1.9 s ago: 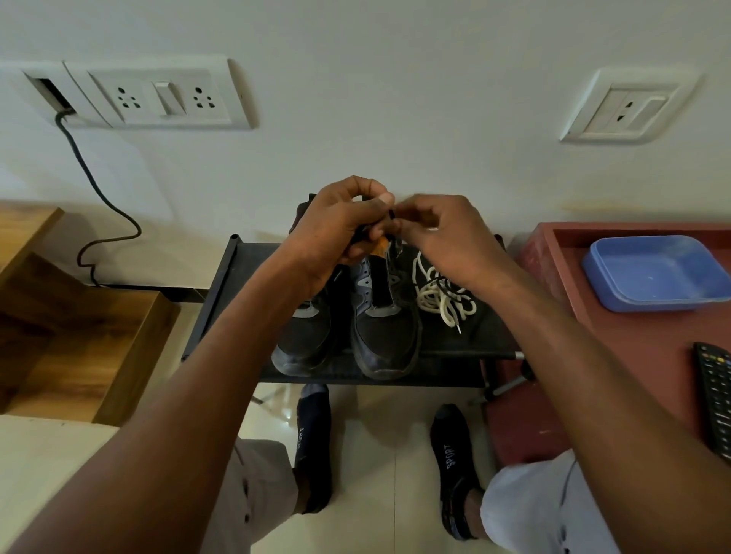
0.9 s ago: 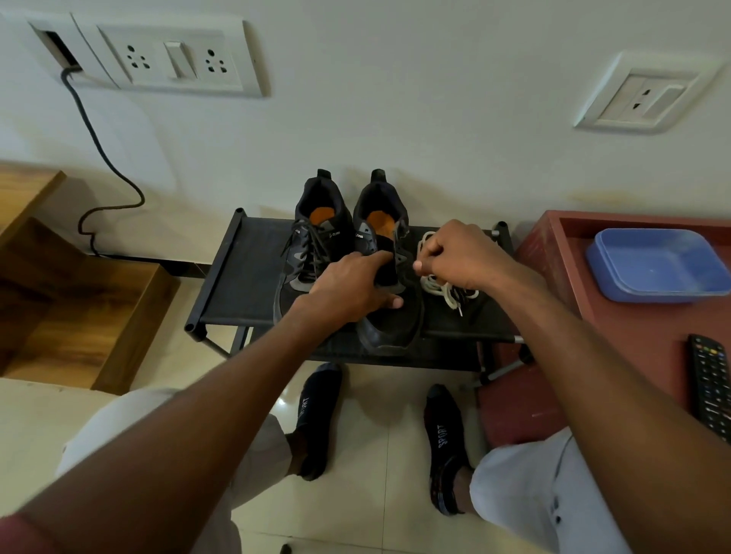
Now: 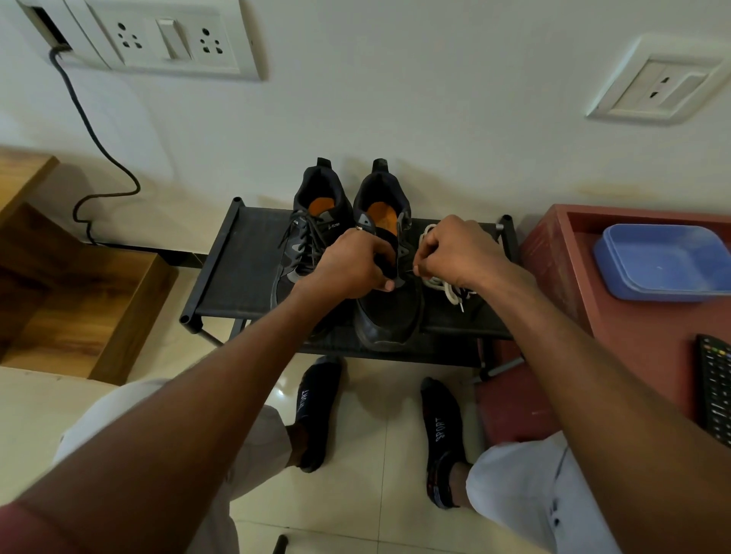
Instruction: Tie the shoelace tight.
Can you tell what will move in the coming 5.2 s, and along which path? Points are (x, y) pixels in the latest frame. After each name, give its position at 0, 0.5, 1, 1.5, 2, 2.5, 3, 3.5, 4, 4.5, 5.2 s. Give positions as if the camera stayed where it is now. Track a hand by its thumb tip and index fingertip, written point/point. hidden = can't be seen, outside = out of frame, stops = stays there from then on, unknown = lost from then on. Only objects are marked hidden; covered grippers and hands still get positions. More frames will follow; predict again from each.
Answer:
black shoelace: (416, 272) (403, 274) (400, 269) (401, 267) (392, 259) (383, 244) (413, 182) (386, 271) (377, 275) (373, 272) (368, 267)
left hand: (390, 286)/(392, 262) (388, 277)/(395, 268) (397, 273)/(392, 270) (394, 269)/(392, 267) (371, 256)/(376, 253) (374, 243)/(375, 221) (383, 309)/(380, 212) (357, 276)/(376, 236) (348, 274)/(373, 237) (343, 273)/(344, 252) (360, 250)/(347, 249)
right hand: (419, 266)/(414, 269) (412, 268)/(408, 271) (408, 260)/(405, 258) (408, 267)/(391, 250) (420, 265)/(395, 253) (385, 245)/(383, 242) (422, 144)/(411, 139) (388, 267)/(380, 268) (378, 271)/(368, 269) (375, 265)/(371, 262) (389, 298)/(381, 247)

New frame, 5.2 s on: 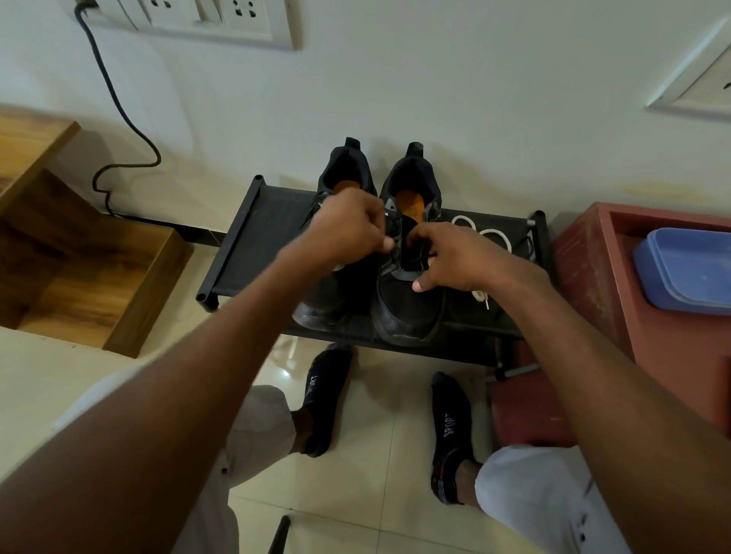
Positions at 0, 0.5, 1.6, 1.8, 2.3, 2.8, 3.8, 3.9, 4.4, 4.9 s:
black shoelace: (395, 257) (401, 267) (402, 274) (406, 277) (409, 269) (388, 254) (465, 113) (458, 127) (432, 245) (397, 260)
left hand: (387, 238)/(375, 236) (400, 263)/(376, 259) (403, 268)/(381, 260) (402, 279)/(379, 261) (416, 260)/(376, 254) (413, 208)/(396, 229) outside outside (414, 243)/(377, 249) (394, 235)/(383, 241)
right hand: (413, 290)/(407, 236) (411, 290)/(409, 220) (413, 288)/(444, 223) (411, 288)/(441, 237) (407, 288)/(436, 266) (412, 288)/(443, 273) outside outside (449, 231)/(450, 200) (422, 294)/(435, 229)

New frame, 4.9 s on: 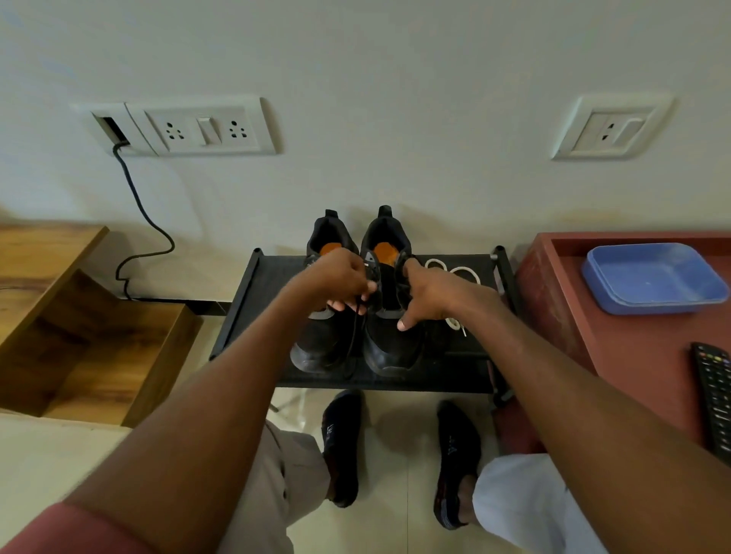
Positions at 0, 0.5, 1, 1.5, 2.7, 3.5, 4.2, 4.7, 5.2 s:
black shoelace: (377, 303) (387, 289) (385, 305) (394, 312) (394, 187) (406, 200) (390, 311) (382, 307) (396, 312)
left hand: (371, 282)/(362, 288) (371, 251)/(349, 284) (357, 280)/(333, 286) (376, 310)/(365, 301) outside/(392, 38) (361, 94)/(361, 122) (378, 316)/(364, 309) (348, 281)/(337, 292) (373, 313)/(354, 285)
right hand: (403, 330)/(407, 273) (385, 264)/(395, 284) (423, 294)/(423, 284) (413, 311)/(421, 311) outside/(399, 49) (436, 86)/(433, 88) (398, 317)/(403, 301) (395, 325)/(407, 301) (405, 310)/(415, 313)

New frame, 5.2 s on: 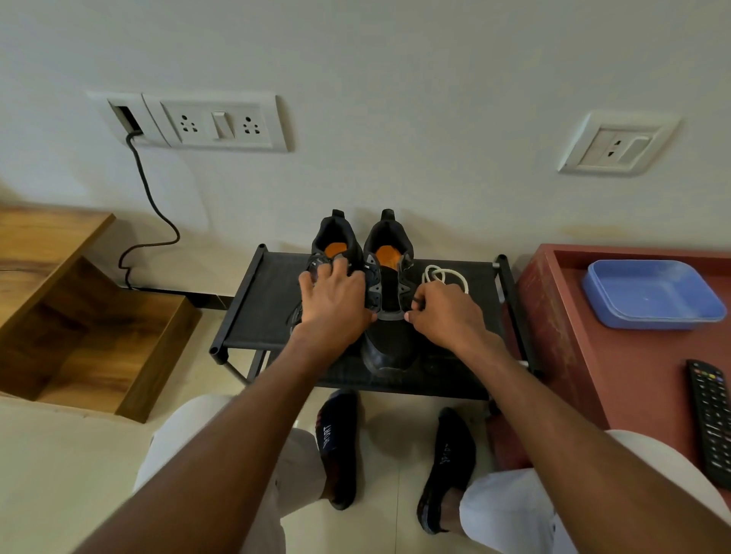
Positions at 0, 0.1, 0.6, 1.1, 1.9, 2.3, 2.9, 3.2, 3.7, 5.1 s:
black shoelace: (397, 314) (398, 315) (401, 312) (396, 310) (412, 204) (433, 81) outside outside outside outside
left hand: (375, 313)/(358, 285) (385, 313)/(371, 303) (391, 301)/(366, 309) (387, 296)/(367, 316) (416, 55)/(420, 107) outside unknown
right hand: (407, 312)/(416, 315) (407, 313)/(415, 314) (416, 316)/(421, 308) (414, 312)/(420, 316) (445, 79)/(418, 110) outside unknown

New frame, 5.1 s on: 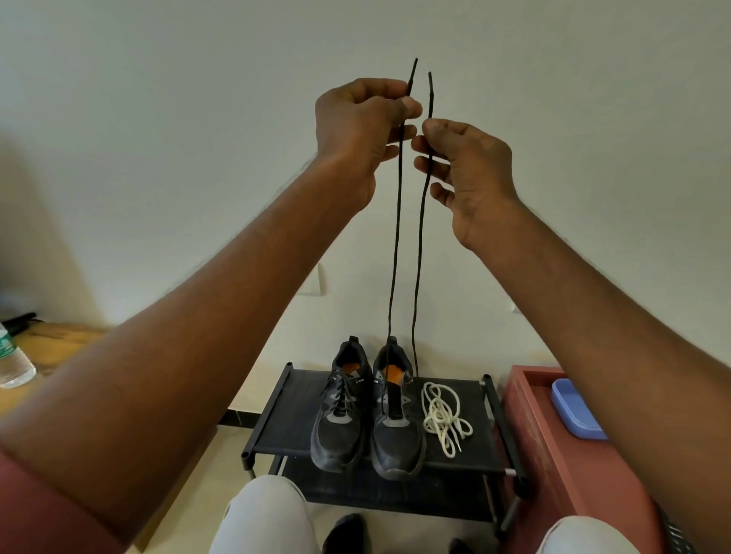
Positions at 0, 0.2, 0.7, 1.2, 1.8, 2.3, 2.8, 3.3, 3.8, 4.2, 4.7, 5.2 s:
black shoelace: (409, 234) (405, 269) (394, 415) (399, 414) (395, 414) (390, 414) (385, 417) (384, 413) (382, 397) (376, 382) (364, 345) (375, 378)
left hand: (405, 115)/(403, 102) (389, 186)/(386, 175) (356, 372)/(372, 367) (390, 412)/(375, 412) (375, 408)/(367, 412) (369, 397)/(392, 381) (365, 404)/(377, 384) (376, 406)/(375, 402) (374, 373)/(373, 375) (370, 357)/(371, 366) (355, 317)/(368, 331) (383, 380)/(384, 384)
right hand: (426, 131)/(423, 134) (419, 205)/(416, 207) (422, 396)/(418, 399) (404, 406)/(406, 406) (401, 398)/(403, 399) (394, 402)/(390, 397) (389, 405)/(385, 397) (394, 406)/(382, 407) (380, 400)/(385, 387) (379, 370)/(380, 366) (380, 393)/(375, 390) (379, 359)/(376, 356)

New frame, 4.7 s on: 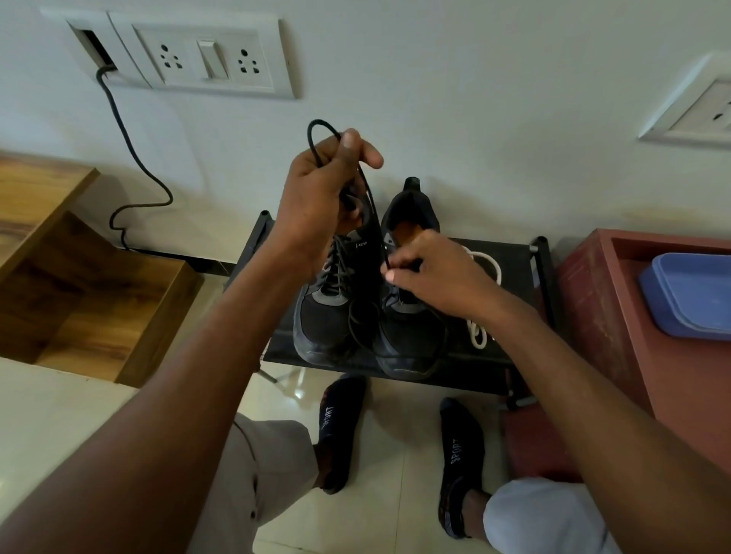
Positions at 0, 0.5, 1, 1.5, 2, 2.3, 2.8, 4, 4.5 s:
black shoelace: (368, 194) (385, 251) (383, 252) (396, 293) (392, 296) (396, 299) (397, 298) (457, 179) (427, 234)
left hand: (351, 140)/(376, 170) (397, 254)/(399, 259) (375, 201)/(374, 219) (395, 271)/(388, 279) (391, 265)/(371, 273) (398, 278)/(377, 292) (388, 279)/(375, 288) (363, 261)/(348, 280) (396, 252)/(382, 278)
right hand: (392, 270)/(384, 264) (394, 221)/(389, 215) (393, 257)/(400, 256) (438, 330)/(445, 328) (393, 319)/(421, 312) (401, 325)/(414, 318) (414, 328)/(420, 323) (489, 173)/(481, 164) (449, 210)/(455, 219)

